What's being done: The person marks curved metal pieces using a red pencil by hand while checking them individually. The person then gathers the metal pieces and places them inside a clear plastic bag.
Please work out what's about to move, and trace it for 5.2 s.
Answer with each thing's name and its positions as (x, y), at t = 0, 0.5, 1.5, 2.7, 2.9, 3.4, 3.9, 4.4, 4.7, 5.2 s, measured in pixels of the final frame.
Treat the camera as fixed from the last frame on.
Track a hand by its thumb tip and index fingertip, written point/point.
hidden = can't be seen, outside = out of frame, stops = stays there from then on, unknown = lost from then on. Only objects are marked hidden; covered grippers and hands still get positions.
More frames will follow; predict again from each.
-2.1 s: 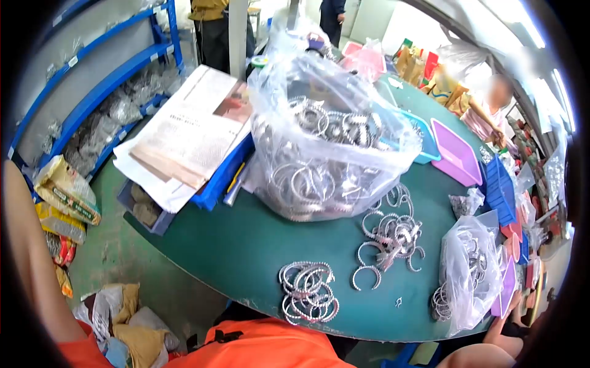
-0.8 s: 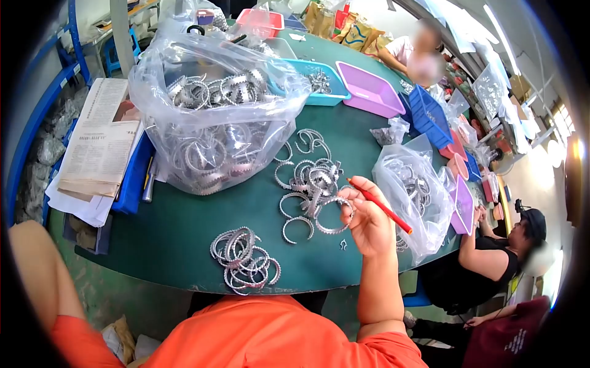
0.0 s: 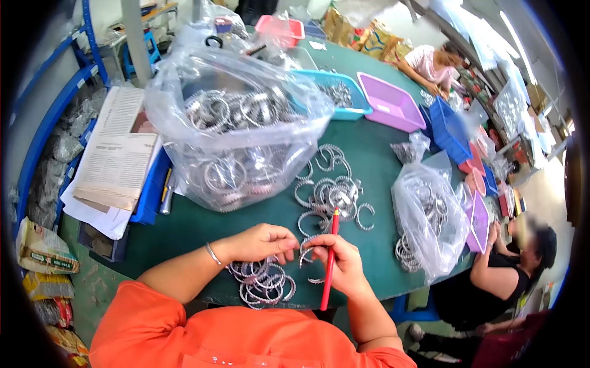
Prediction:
red pencil: (330, 259) (335, 207) (362, 204) (396, 234) (372, 224) (407, 227) (377, 268) (349, 265) (346, 285) (333, 289)
curved serrated metal cuff: (314, 264) (298, 223) (315, 225) (313, 223) (312, 224) (317, 222) (313, 230) stops
curved serrated metal cuff: hidden hidden hidden hidden hidden (379, 207) (343, 260) (314, 253) (302, 261) (300, 272)
left hand: (293, 243)/(296, 251) (283, 218)/(285, 222) (301, 222)/(304, 214) (295, 222)/(303, 209) (296, 223)/(303, 211) (302, 212)/(306, 210) (299, 223)/(298, 220) (298, 248)/(302, 235) (285, 260)/(288, 248) (282, 267)/(289, 257)
right hand: (315, 251)/(312, 243) (327, 196)/(335, 191) (355, 197)/(362, 194) (390, 216)/(397, 214) (366, 209)/(371, 205) (399, 209)/(402, 207) (364, 254)/(368, 251) (345, 248)/(347, 244) (319, 285)/(348, 272) (308, 287)/(333, 281)

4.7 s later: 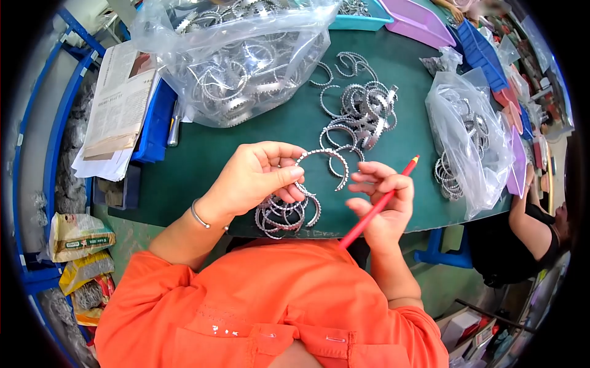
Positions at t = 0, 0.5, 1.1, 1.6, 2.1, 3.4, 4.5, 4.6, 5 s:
red pencil: (379, 203) (363, 209) (364, 215) (363, 215) (340, 207) (377, 203) (380, 220) (382, 219) (374, 223)
curved serrated metal cuff: (322, 171) (320, 186) (318, 187) (320, 186) (321, 175) (329, 186) (334, 175) (332, 177) (319, 185)
left hand: (299, 169)/(305, 156) (297, 179)/(307, 168) (289, 172)/(306, 166) (295, 172)/(308, 168) (305, 177)/(318, 159) (301, 168)/(317, 163) (302, 188)/(303, 149) (303, 189)/(304, 148) (302, 192)/(301, 157)
right hand: (345, 202)/(381, 185) (332, 206)/(362, 197) (326, 211)/(359, 208) (326, 211)/(359, 206) (321, 194)/(336, 198) (359, 183)/(373, 179) (341, 208)/(373, 206) (340, 207)/(378, 205) (330, 215)/(365, 215)

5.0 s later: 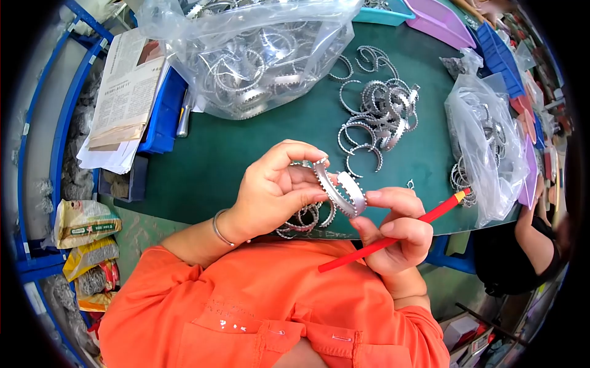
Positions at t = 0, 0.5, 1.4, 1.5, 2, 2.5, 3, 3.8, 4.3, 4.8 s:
red pencil: (395, 235) (388, 218) (407, 216) (412, 216) (348, 163) (402, 137) (398, 133) (395, 136) (379, 137) (379, 139)
curved serrated metal cuff: (356, 139) (356, 139) (356, 139) (356, 139) (349, 134) (341, 129) (331, 131) (335, 129) (340, 132) (332, 132)
curved serrated metal cuff: (340, 190) (352, 191) outside outside hidden hidden hidden hidden hidden hidden
left hand: (320, 195)/(322, 158) (312, 188)/(319, 170) outside outside (336, 153)/(336, 142) (312, 129)/(319, 97) (308, 123)/(316, 114) (310, 125)/(318, 111) (311, 125)/(323, 112) (311, 127)/(323, 111)
right hand: (349, 223)/(387, 226) (361, 205)/(392, 202) (404, 183)/(404, 175) (410, 184)/(410, 177) (340, 160)/(350, 153) (371, 128)/(387, 118) (376, 108)/(383, 106) (381, 107)/(391, 109) (358, 116)/(377, 118) (359, 114)/(375, 116)

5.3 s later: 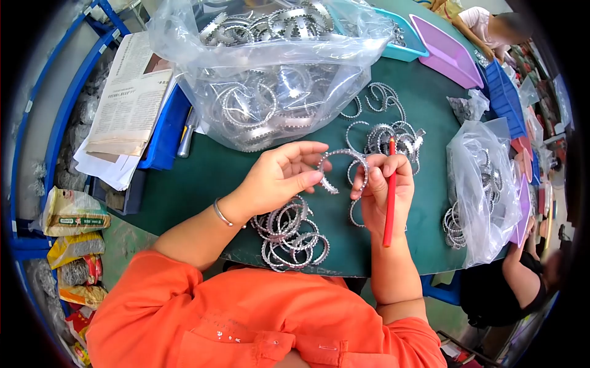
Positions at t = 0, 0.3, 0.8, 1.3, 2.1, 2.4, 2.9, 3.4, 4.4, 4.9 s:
left hand: (319, 172)/(327, 150) (312, 167)/(323, 153) (312, 168)/(323, 151) (311, 166)/(321, 149) (305, 159)/(321, 148) (306, 159)/(320, 148) (308, 162)/(320, 150) (309, 164)/(320, 149) (303, 156)/(318, 149) (308, 161)/(318, 150)

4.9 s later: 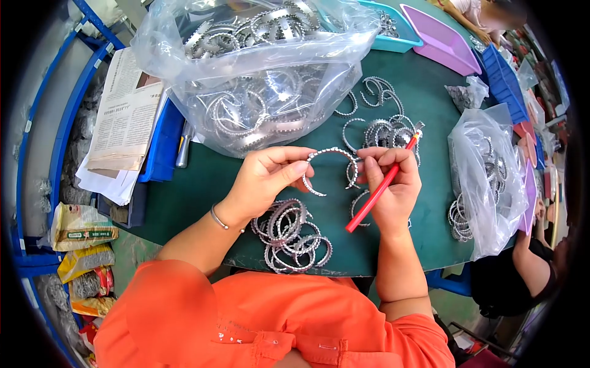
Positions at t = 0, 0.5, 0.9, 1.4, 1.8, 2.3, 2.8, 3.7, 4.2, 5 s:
red pencil: (383, 182) (379, 185) (378, 186) (385, 190) (377, 183) (380, 184) (381, 187) (373, 190) (374, 198) (382, 214)
curved serrated metal cuff: (329, 171) (330, 171) (330, 171) (335, 166) (334, 169) (332, 164) (329, 164) (321, 174) (315, 169) (325, 166)
left hand: (302, 165)/(313, 152) (304, 166)/(313, 151) (305, 168)/(314, 151) (301, 173)/(313, 159) (295, 176)/(307, 156) (299, 176)/(304, 155) (305, 174)/(308, 155) (304, 179)/(314, 165) (298, 178)/(301, 163) (309, 175)/(301, 159)
right hand: (368, 159)/(381, 160) (365, 161)/(371, 154) (363, 162)/(369, 156) (357, 178)/(380, 166) (347, 179)/(371, 163) (352, 174)/(378, 159) (371, 160)/(375, 142) (344, 180)/(356, 186) (349, 175)/(359, 184) (361, 187)/(374, 194)

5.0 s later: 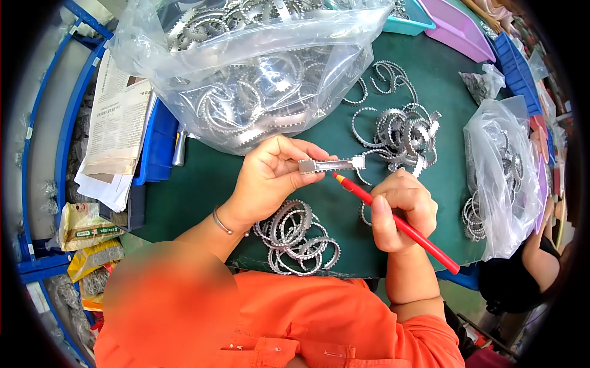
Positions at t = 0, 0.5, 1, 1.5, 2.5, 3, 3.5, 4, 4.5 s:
red pencil: (396, 224) (387, 224) (382, 218) (412, 199) (321, 235) (325, 215) (319, 214) stops
curved serrated metal cuff: (332, 165) (326, 164) (329, 168) (310, 180) hidden hidden hidden hidden hidden
left hand: (314, 174)/(304, 157) (311, 173)/(302, 153) (315, 173)/(304, 157) (307, 163)/(309, 148) (312, 189)/(310, 197) (320, 193)/(334, 188) (319, 189)/(330, 190) stops
right hand: (373, 191)/(388, 201) (363, 196)/(376, 201) (356, 190)/(368, 196) (392, 212)/(391, 174) (286, 242)/(296, 226) (296, 222)/(302, 197) (293, 217)/(295, 190) stops

